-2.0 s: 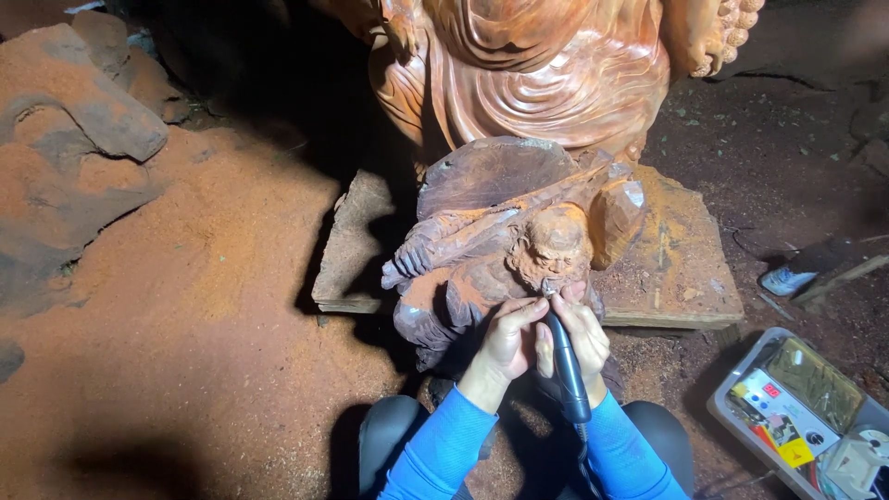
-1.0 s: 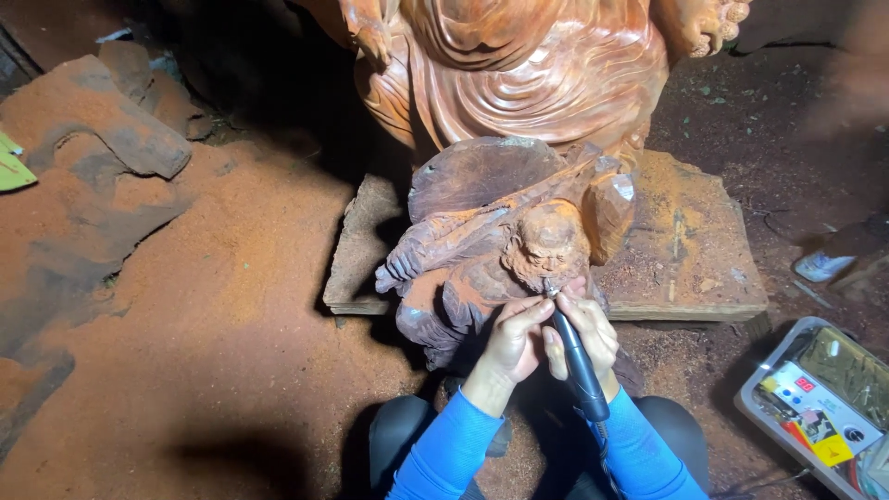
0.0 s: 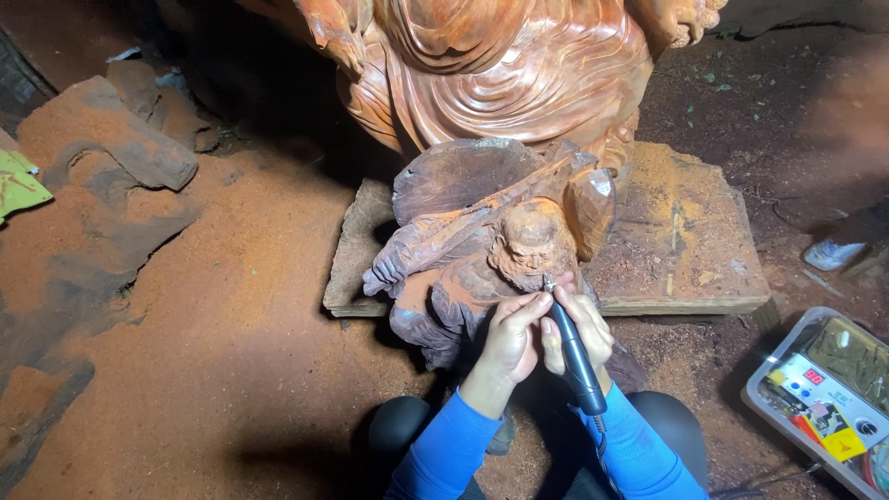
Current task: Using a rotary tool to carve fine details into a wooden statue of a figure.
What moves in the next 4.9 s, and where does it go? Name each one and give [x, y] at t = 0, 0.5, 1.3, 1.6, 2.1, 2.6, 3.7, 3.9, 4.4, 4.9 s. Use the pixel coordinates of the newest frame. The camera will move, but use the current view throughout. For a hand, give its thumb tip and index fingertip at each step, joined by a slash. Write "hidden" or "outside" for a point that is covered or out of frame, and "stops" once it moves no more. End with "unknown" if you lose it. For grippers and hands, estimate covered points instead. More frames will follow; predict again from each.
black handheld rotary carving tool: [575, 356] [573, 355] [564, 368] [548, 360] [546, 358] [569, 357] [578, 334] [589, 331] [606, 322] [607, 324]
left hand: [561, 280]/[564, 298] [561, 277]/[564, 294] [545, 292]/[556, 308] [537, 280]/[536, 302] [535, 279]/[546, 294] [542, 289]/[555, 293] [522, 273]/[523, 296] [530, 274]/[534, 294] [544, 281]/[552, 295] [546, 279]/[554, 290]
right hand: [548, 320]/[557, 291] [547, 317]/[556, 289] [534, 337]/[541, 305] [520, 323]/[530, 295] [520, 321]/[528, 293] [536, 324]/[538, 295] [541, 297]/[539, 277] [549, 292]/[544, 274] [550, 282]/[544, 271] [552, 281]/[547, 268]

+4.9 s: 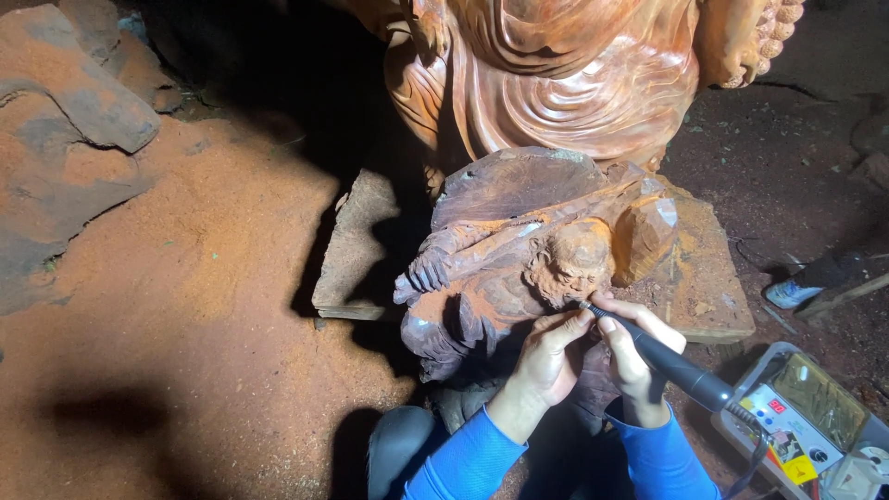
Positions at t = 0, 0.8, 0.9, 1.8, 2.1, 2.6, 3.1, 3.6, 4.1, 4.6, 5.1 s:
black handheld rotary carving tool: [663, 358] [666, 352] [666, 349] [675, 336] [675, 335] [672, 339] [689, 353] [669, 339] [668, 337] [671, 327] [672, 325]
left hand: [590, 304]/[600, 317] [595, 308]/[602, 315] [594, 307]/[600, 312] [606, 304]/[612, 301] [608, 304]/[612, 299] [599, 301]/[605, 299] [629, 329]/[632, 316] [604, 307]/[609, 298] [601, 305]/[609, 297] [610, 302]/[611, 291] [614, 298]/[612, 291]
right hand: [606, 308]/[600, 294] [617, 313]/[609, 294] [618, 313]/[609, 295] [623, 317]/[607, 294] [622, 317]/[606, 294] [616, 316]/[603, 292] [712, 361]/[667, 316] [662, 342]/[632, 308] [657, 336]/[630, 308] [665, 327]/[633, 300] [665, 325]/[633, 299]

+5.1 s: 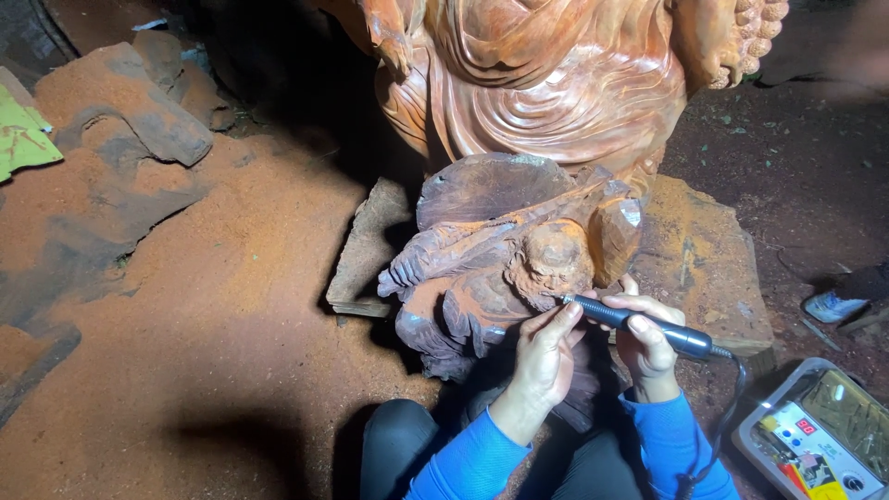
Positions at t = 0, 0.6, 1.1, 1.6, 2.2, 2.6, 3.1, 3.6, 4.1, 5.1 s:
black handheld rotary carving tool: [643, 325] [652, 314] [647, 314] [647, 311] [649, 310] [649, 307] [646, 305] [647, 304] [646, 304] [575, 370]
left hand: [584, 298]/[584, 291] [604, 301]/[604, 300] [589, 299]/[589, 295] [593, 297]/[591, 293] [601, 294]/[598, 292] [598, 295]/[599, 293] [600, 295]/[598, 294] [600, 294]/[602, 295] [598, 296]/[599, 298] [568, 320]/[584, 318]
right hand: [636, 325]/[609, 299] [653, 315]/[619, 292] [640, 308]/[608, 290] [641, 307]/[611, 291] [643, 305]/[613, 289] [645, 303]/[614, 285] [644, 300]/[611, 285] [644, 300]/[612, 284] [645, 299]/[613, 281] [549, 378]/[573, 338]

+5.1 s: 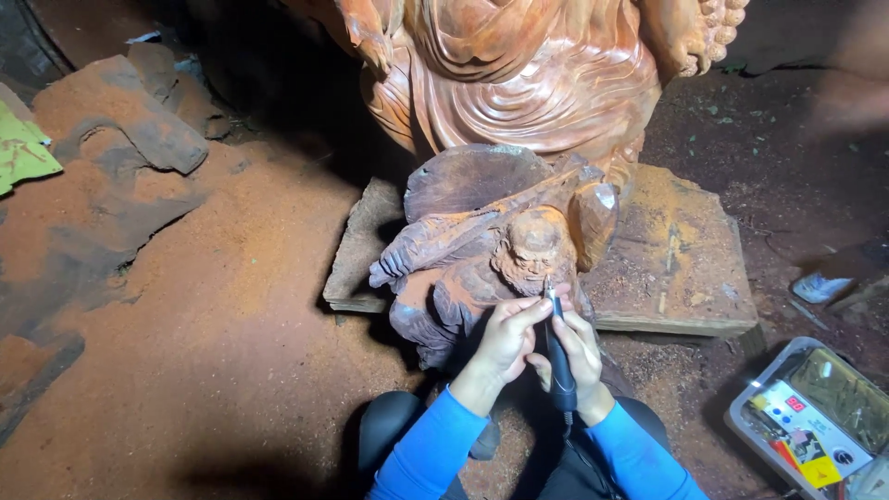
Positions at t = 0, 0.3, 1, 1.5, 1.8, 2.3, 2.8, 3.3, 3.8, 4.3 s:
black handheld rotary carving tool: [560, 350] [559, 348] [541, 374] [517, 348] [517, 348] [586, 399] [637, 338] [619, 344] [606, 343] [612, 345]
left hand: [551, 303]/[568, 300] [551, 301]/[566, 296] [536, 328]/[556, 328] [525, 294]/[529, 310] [526, 292]/[527, 307] [550, 342]/[568, 347] [588, 304]/[594, 290] [579, 291]/[584, 283] stops
right hand: [535, 359]/[557, 320] [535, 355]/[557, 315] [515, 381]/[532, 350] [493, 342]/[510, 320] [494, 342]/[510, 322] [554, 391]/[557, 358] [617, 326]/[594, 299] [585, 317]/[580, 296] stops

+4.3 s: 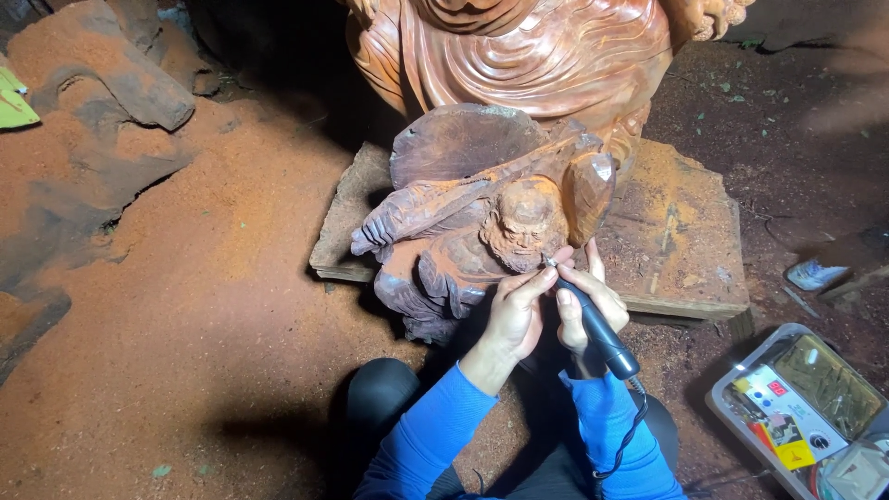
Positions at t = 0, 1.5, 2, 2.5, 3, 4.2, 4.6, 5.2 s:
black handheld rotary carving tool: [594, 322] [531, 337] [542, 333] [542, 331] [548, 332] [564, 338] [565, 332] [543, 348]
left hand: [560, 269]/[568, 259] [525, 259]/[528, 273] [527, 258]/[526, 277] [525, 253]/[524, 271] [532, 253]/[531, 271] [544, 268]/[552, 278] [543, 264]/[552, 271] [528, 279]/[534, 292]
right hand: [564, 290]/[561, 271] [508, 294]/[520, 273] [521, 291]/[530, 270] [522, 289]/[530, 270] [523, 288]/[531, 270] [534, 294]/[543, 275] [538, 287]/[545, 271] [514, 296]/[518, 290]

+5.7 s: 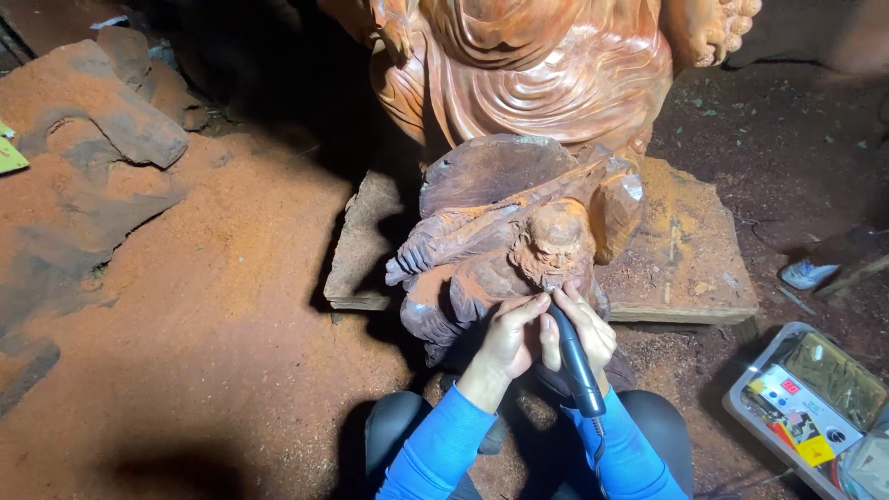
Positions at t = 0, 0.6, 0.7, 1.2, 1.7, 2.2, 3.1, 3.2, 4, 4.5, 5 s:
black handheld rotary carving tool: [572, 356] [564, 355] [565, 354] [570, 354] [573, 362] [559, 354] [576, 359] [573, 356] [574, 354] [628, 350] [599, 353]
left hand: [551, 287]/[553, 305] [547, 287]/[545, 303] [546, 290]/[546, 303] [548, 290]/[551, 302] [547, 298]/[551, 308] [541, 292]/[540, 305] [557, 285]/[565, 298] [555, 284]/[567, 293] [553, 283]/[563, 295] [580, 292]/[588, 302] [583, 278]/[576, 302]
right hand: [544, 314]/[554, 293] [535, 314]/[547, 293] [536, 314]/[547, 293] [541, 312]/[549, 293] [542, 319]/[550, 299] [532, 311]/[542, 290] [546, 318]/[552, 295] [542, 316]/[550, 295] [543, 313]/[551, 293] [590, 308]/[588, 294] [567, 304]/[571, 292]

